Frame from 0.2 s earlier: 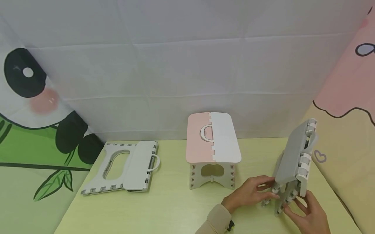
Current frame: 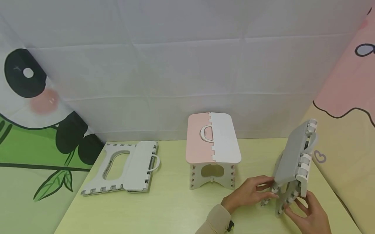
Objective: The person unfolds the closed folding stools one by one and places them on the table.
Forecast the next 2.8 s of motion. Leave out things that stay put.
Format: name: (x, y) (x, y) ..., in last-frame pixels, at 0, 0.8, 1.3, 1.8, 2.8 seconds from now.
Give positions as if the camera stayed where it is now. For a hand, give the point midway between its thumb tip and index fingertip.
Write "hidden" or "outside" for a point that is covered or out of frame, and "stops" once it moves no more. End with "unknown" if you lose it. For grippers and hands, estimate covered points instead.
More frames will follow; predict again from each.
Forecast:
left hand: (271, 187) (269, 187) (267, 186) (265, 185) (264, 184)
right hand: (284, 197) (287, 199) (291, 201) (294, 201) (298, 201)

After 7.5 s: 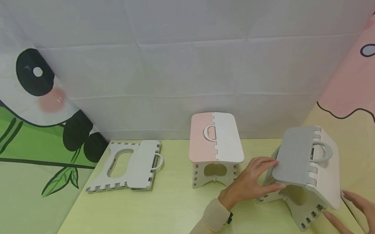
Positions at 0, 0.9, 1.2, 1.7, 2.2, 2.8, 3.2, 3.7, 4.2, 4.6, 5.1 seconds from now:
left hand: (273, 175) (284, 177) (286, 179) (287, 180) (288, 180) (288, 180) (288, 179) (287, 179) (286, 177) stops

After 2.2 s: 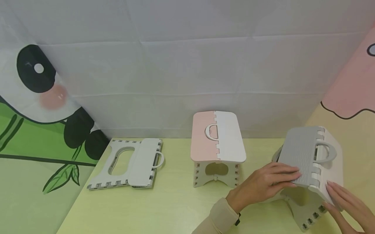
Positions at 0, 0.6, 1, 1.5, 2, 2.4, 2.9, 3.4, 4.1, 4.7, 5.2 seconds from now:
left hand: (290, 181) (291, 180) (290, 180) (290, 179) (289, 178) (288, 177) (288, 176) (287, 175) (287, 175) (287, 175) (283, 175)
right hand: (320, 195) (319, 195) (321, 195) (321, 196) (319, 194) (319, 194) (319, 192) (318, 192) (316, 190) (313, 190) (312, 188)

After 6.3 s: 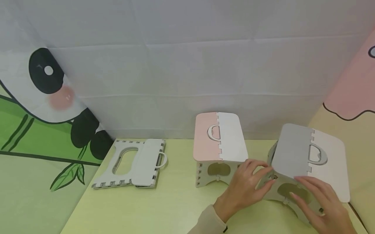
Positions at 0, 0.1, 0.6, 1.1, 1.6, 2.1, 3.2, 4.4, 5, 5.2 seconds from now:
left hand: (268, 174) (267, 175) (260, 180) (251, 184) (241, 185) (232, 188) (216, 188) (199, 186) (192, 184) (189, 184)
right hand: (290, 189) (287, 191) (275, 193) (263, 194) (256, 196) (248, 196) (234, 195) (223, 190) (214, 192) (210, 192)

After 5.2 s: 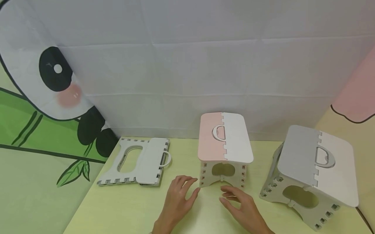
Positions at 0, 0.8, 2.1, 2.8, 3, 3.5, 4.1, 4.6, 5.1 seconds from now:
left hand: (193, 184) (184, 182) (166, 179) (158, 179) (156, 179) (151, 178) (145, 177) (141, 176) (137, 175)
right hand: (214, 193) (205, 192) (189, 189) (181, 187) (180, 187) (177, 184) (175, 181) (173, 177) (171, 174)

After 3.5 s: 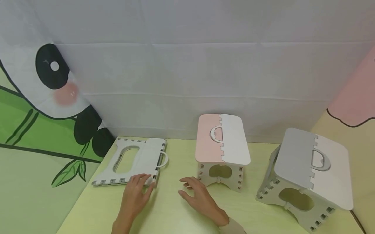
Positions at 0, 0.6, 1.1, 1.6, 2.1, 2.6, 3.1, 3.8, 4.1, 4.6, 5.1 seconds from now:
left hand: (148, 179) (142, 178) (137, 177) (134, 176) (130, 175) (127, 175) (127, 175) (124, 177) stops
right hand: (174, 186) (172, 182) (170, 178) (168, 175) (167, 174) (165, 171) (165, 169) (163, 166) (163, 165) (162, 165) (160, 166)

